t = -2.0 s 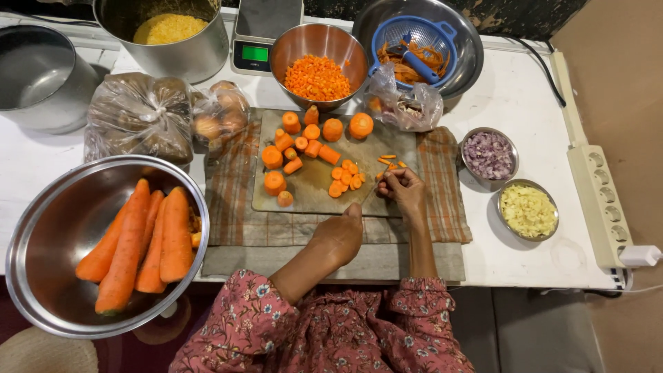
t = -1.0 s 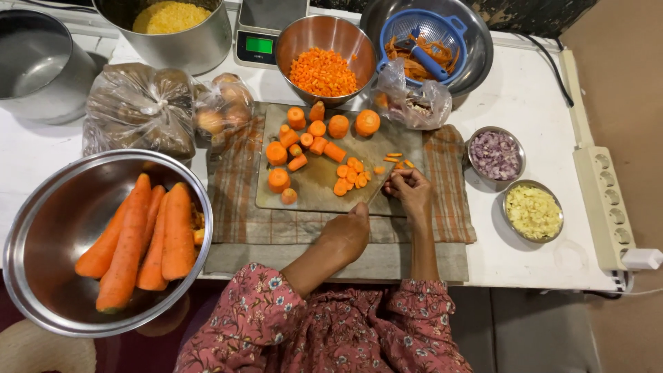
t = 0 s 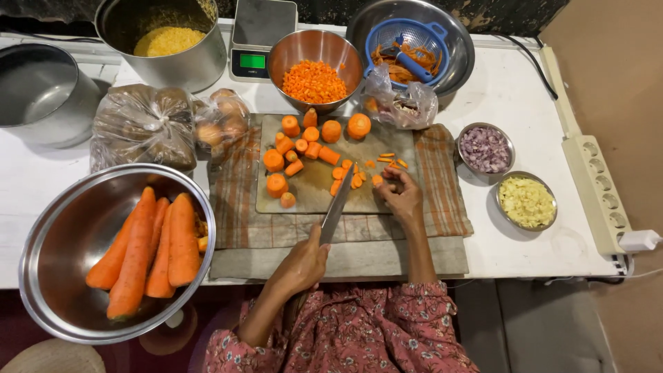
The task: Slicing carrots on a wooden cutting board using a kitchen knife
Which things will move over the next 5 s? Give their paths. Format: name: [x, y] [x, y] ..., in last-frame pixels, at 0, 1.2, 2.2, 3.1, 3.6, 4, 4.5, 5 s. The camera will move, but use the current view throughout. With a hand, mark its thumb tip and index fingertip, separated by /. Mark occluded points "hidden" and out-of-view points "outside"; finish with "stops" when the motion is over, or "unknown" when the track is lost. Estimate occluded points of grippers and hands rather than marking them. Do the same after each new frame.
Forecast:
kitchen knife: [331, 216] [325, 218] [327, 220] [328, 217] [329, 215] [320, 209] [345, 207] [351, 201]
left hand: [329, 250]/[326, 240] [323, 245]/[325, 234] [325, 247]/[329, 242] [326, 246]/[329, 242] [328, 245]/[328, 242] [319, 243]/[314, 206] [332, 246]/[343, 208] [331, 255]/[343, 210]
right hand: [378, 184]/[386, 168] [374, 186]/[378, 174] [374, 193]/[378, 176] [375, 194]/[377, 176] [374, 191]/[376, 178] [373, 194]/[377, 177] stops

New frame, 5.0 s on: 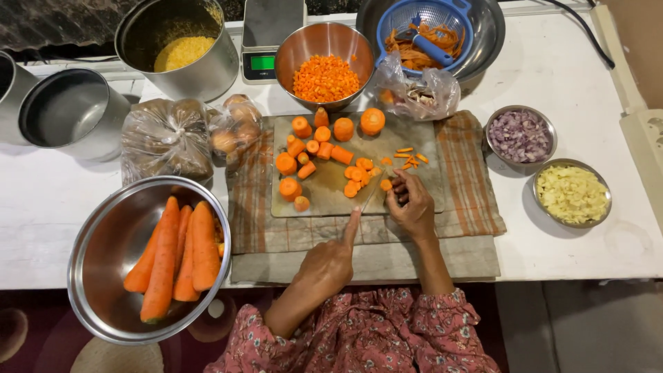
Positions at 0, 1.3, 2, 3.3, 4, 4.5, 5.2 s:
kitchen knife: [362, 204] [374, 201] [366, 206] [366, 210] [375, 209] [372, 212] [336, 229]
left hand: [341, 261]/[354, 213] [354, 254]/[366, 209] [344, 264]/[358, 214] [344, 265]/[358, 215] [348, 260]/[365, 215] [350, 261]/[365, 217] [312, 288]/[323, 235]

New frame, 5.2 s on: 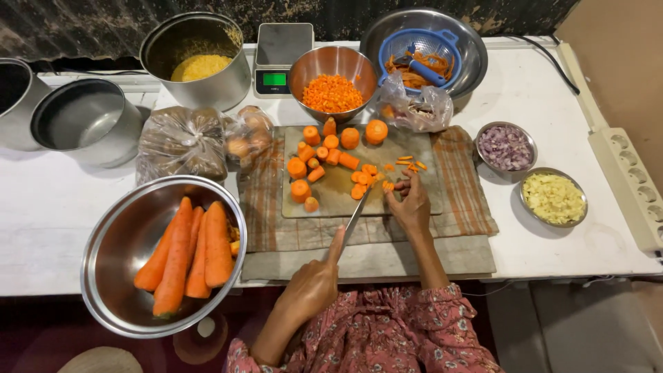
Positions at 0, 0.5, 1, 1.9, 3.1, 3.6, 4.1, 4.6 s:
kitchen knife: [351, 221] [354, 216] [375, 212] [382, 203] [390, 204] stops
left hand: [328, 277]/[339, 226] [327, 274]/[342, 220] [349, 262]/[366, 215] [359, 255]/[371, 211] [365, 253]/[381, 208] stops
right hand: [388, 190]/[403, 172] [391, 188]/[404, 168] [397, 188]/[407, 168] [398, 194]/[409, 173] stops

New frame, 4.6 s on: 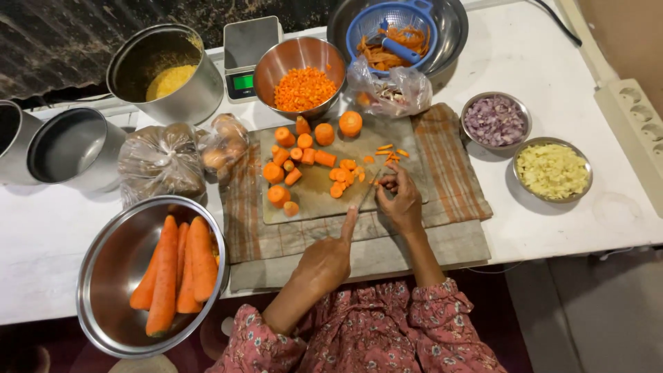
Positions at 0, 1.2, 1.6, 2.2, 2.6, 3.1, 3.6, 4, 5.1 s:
kitchen knife: [358, 204] [346, 216] [347, 227] [331, 219] [303, 220] [304, 228] stops
left hand: [338, 261]/[351, 211] [328, 267]/[339, 219] [333, 262]/[341, 223] [323, 251]/[326, 211] [298, 251]/[296, 212] [301, 258]/[298, 222] [297, 258]/[294, 222] [300, 258]/[295, 222] [304, 258]/[296, 222]
right hand: [379, 187]/[388, 165] [381, 189]/[385, 166] [385, 177]/[385, 163] [394, 172]/[395, 167] [380, 190]/[381, 174] [380, 173]/[379, 170] [295, 88]/[288, 73] [328, 108]/[325, 103] [353, 167]/[353, 166]

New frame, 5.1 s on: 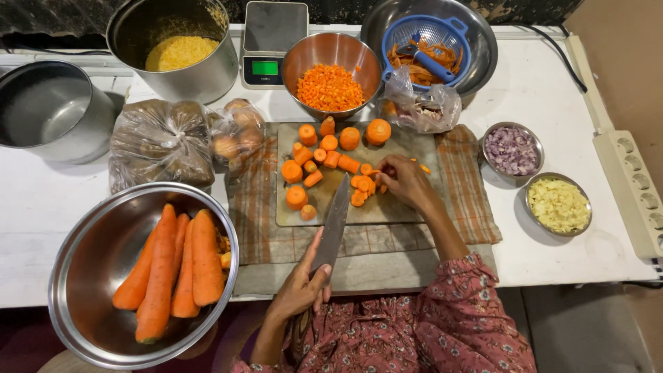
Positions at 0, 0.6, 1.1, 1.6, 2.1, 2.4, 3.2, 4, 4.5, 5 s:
kitchen knife: [330, 235] [360, 221] [382, 211] [391, 214] [392, 211] [391, 207] [389, 224] [396, 211] [389, 219] [394, 217]
round carrot slice: [378, 179] [395, 191] stops
left hand: [331, 267]/[322, 227] [351, 261]/[348, 215] [361, 264]/[374, 214] [367, 267]/[381, 220] [372, 262]/[382, 216] [374, 255]/[384, 212] [367, 278]/[378, 230] [378, 260]/[386, 217] [368, 273]/[380, 221] [373, 268]/[384, 223]
right hand: [379, 175]/[379, 174] [397, 193]/[399, 185] [396, 196]/[402, 184] [395, 197]/[402, 189] stops

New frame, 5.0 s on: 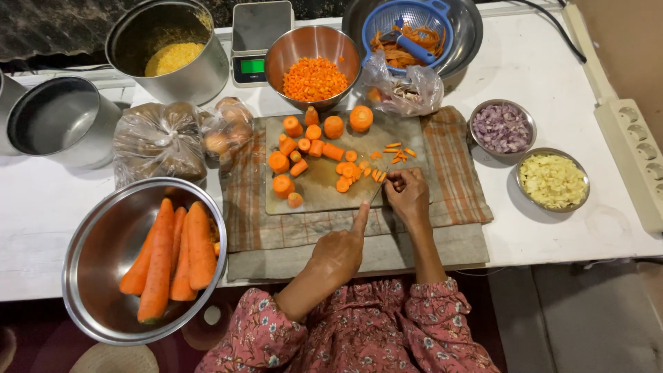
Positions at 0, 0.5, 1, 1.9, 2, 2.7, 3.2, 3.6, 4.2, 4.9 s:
kitchen knife: [370, 200] [368, 199] [344, 211] [348, 213] [351, 214] [365, 203] [370, 200] [374, 202] [377, 202] [380, 200]
round carrot slice: [380, 176] [382, 176] [377, 176] [383, 182] [384, 183] [389, 182] stops
left hand: [350, 249]/[362, 206] [350, 253]/[360, 202] [323, 264]/[332, 213] [334, 260]/[335, 214] [337, 259]/[340, 214] [337, 258]/[357, 206] [346, 254]/[361, 205] [349, 255]/[365, 207] [350, 253]/[367, 207] [355, 244]/[371, 203]

